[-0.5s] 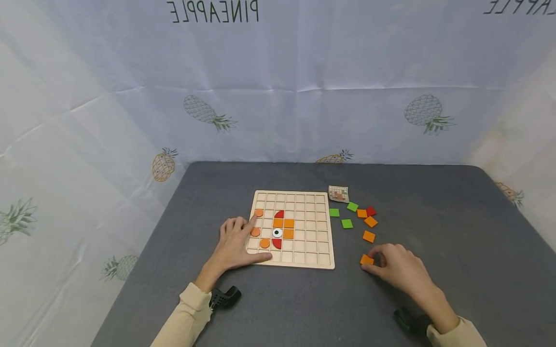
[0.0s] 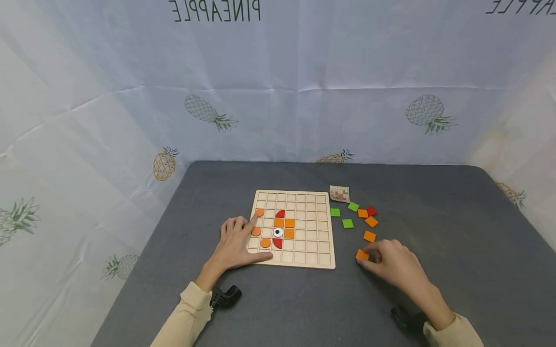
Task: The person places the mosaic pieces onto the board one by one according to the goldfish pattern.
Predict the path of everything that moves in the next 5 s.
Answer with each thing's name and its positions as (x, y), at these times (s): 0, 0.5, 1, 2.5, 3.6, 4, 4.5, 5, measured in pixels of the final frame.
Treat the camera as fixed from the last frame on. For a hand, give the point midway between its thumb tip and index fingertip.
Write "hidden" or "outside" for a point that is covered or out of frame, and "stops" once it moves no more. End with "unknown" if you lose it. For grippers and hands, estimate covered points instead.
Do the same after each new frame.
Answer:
orange square tile: (362, 255) (349, 248) (327, 242) (289, 243) stops
right hand: (362, 264) (349, 254) (325, 247) (286, 247) (300, 245) (327, 241) (358, 240) (370, 242)

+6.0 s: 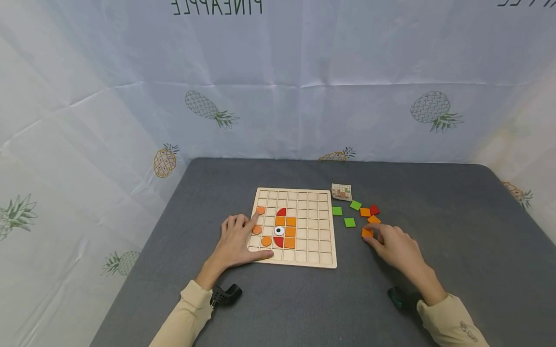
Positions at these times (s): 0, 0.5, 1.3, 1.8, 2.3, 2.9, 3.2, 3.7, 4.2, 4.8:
orange square tile: (367, 233) (352, 227) (316, 222) (302, 222) stops
right hand: (366, 239) (350, 231) (315, 226) (298, 225) (297, 225) (300, 226) (304, 226) (328, 219) (359, 214) (365, 215)

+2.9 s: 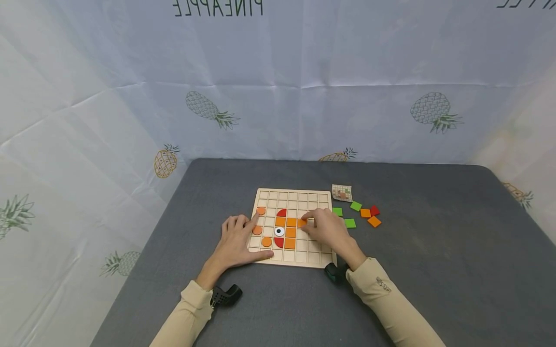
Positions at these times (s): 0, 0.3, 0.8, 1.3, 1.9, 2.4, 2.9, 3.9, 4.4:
orange square tile: (366, 213) (366, 213) (366, 213) (366, 213) (365, 214) (364, 214) (357, 213) (318, 221) (301, 231)
right hand: (301, 226) (305, 226) (328, 219) (359, 214) (365, 215) (364, 216) (357, 214) (316, 224) (296, 236)

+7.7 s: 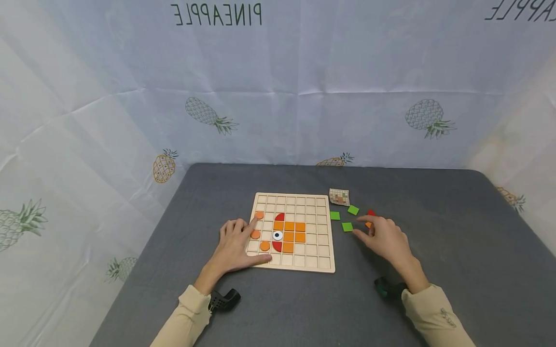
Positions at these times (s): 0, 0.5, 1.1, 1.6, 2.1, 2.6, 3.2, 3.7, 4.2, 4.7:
orange square tile: (369, 225) (369, 225) (371, 225) (371, 225) (357, 226) (341, 229) (318, 236) (301, 245) stops
right hand: (358, 229) (369, 229) (374, 230) (372, 229) (356, 229) (341, 234) (317, 241) (300, 251) stops

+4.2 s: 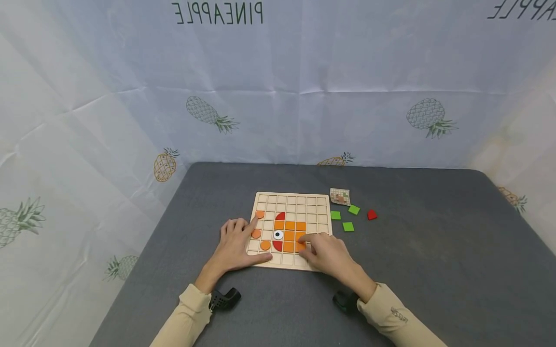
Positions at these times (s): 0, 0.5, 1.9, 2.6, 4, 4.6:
red quarter-circle tile: (372, 214) (372, 214) (372, 214) (372, 214) (369, 223) (357, 223)
right hand: (298, 251) (298, 252) (345, 226) (371, 217) (368, 227) (355, 227)

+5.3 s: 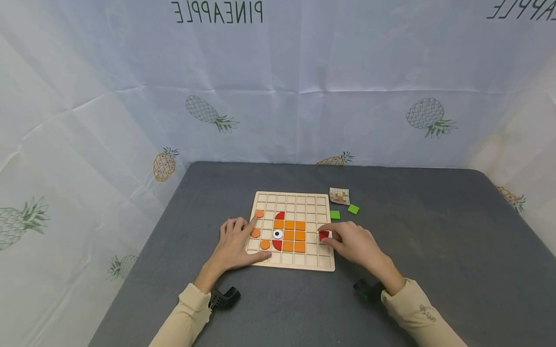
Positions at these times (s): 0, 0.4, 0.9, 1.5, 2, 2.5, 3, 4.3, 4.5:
red quarter-circle tile: (324, 235) (313, 244) (311, 246) stops
green square tile: (347, 226) (347, 226) (347, 226) (347, 226) (347, 226) (347, 226) (349, 226) (310, 216) (311, 215)
right hand: (321, 241) (310, 250) (308, 251) (310, 250) (328, 233) (343, 230) (345, 229) (305, 218) (306, 218)

